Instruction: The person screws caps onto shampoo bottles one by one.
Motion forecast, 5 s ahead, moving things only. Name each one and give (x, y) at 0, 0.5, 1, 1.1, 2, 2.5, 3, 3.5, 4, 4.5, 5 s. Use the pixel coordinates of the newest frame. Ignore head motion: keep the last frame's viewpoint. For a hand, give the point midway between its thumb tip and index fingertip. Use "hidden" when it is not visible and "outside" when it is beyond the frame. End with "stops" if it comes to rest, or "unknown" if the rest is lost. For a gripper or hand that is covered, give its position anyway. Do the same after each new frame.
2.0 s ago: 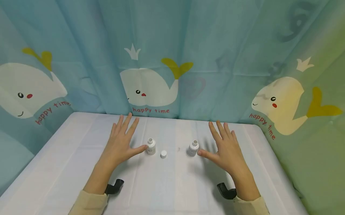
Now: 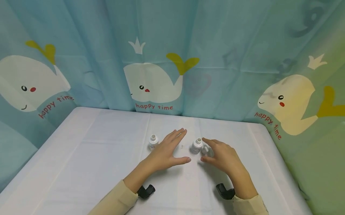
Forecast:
small white shampoo bottle with printed text: (197, 146) (197, 146) (197, 146) (197, 146) (196, 148) (191, 148) (183, 146) (179, 143) (177, 143) (171, 149) (172, 152)
white screw cap: (205, 150) (205, 150) (205, 150) (205, 150) (204, 153) (205, 152) (204, 154) (204, 154) (200, 150) (187, 145) (185, 148)
left hand: (188, 145) (193, 146) (198, 148) (198, 147) (198, 148) (194, 149) (186, 148) (183, 144) (183, 145) (180, 151) (178, 155)
right hand: (202, 149) (205, 154) (205, 155) (205, 155) (203, 158) (203, 153) (204, 155) (202, 157) (197, 151) (189, 148) (185, 151)

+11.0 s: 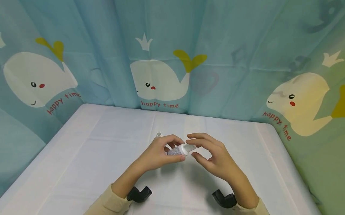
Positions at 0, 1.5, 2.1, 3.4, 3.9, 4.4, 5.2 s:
small white shampoo bottle with printed text: (177, 151) (178, 152) (178, 152) (177, 147) (179, 146) (183, 142) (193, 134)
white screw cap: (190, 147) (191, 149) (192, 150) (187, 142) (188, 140) (188, 134) (195, 125)
left hand: (185, 153) (186, 153) (186, 155) (184, 148) (185, 146) (186, 139) (194, 130)
right hand: (189, 149) (188, 150) (187, 155) (189, 145) (190, 144) (190, 140) (199, 135)

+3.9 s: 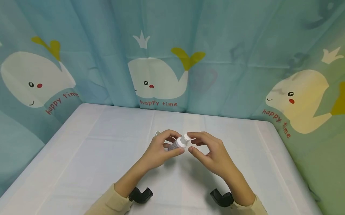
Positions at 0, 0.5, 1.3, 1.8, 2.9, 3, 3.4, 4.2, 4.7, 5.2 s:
small white shampoo bottle with printed text: (177, 145) (181, 140) (191, 132) (202, 135) (205, 143) (203, 145) (203, 145) (203, 145) (203, 145) hidden
small white Dove shampoo bottle: (157, 134) (157, 134) (157, 134) (157, 134) (157, 134) (157, 134) (157, 134) (155, 140) (156, 139) (159, 145)
white screw cap: (186, 139) (186, 132) (194, 123) (206, 126) (207, 137) stops
white screw cap: hidden hidden hidden (170, 148) (170, 148) (170, 148) (170, 148) (171, 149) (175, 144) (174, 138)
left hand: (183, 145) (185, 138) (192, 129) (205, 132) (205, 141) (202, 140) (171, 128) (160, 135) (160, 137) (166, 146)
right hand: (188, 143) (188, 139) (197, 134) (208, 134) (212, 138) (214, 135) (196, 137) (168, 151) (170, 146) (173, 139)

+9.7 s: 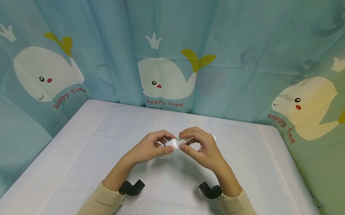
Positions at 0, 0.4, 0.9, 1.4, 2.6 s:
small white Dove shampoo bottle: (170, 146) (170, 147) (170, 146) (170, 147) (167, 136)
white screw cap: (181, 142) (181, 142) (181, 142) (182, 143) (174, 129)
left hand: (175, 146) (174, 146) (174, 146) (175, 147) (171, 136)
right hand: (180, 143) (179, 142) (179, 142) (179, 144) (176, 134)

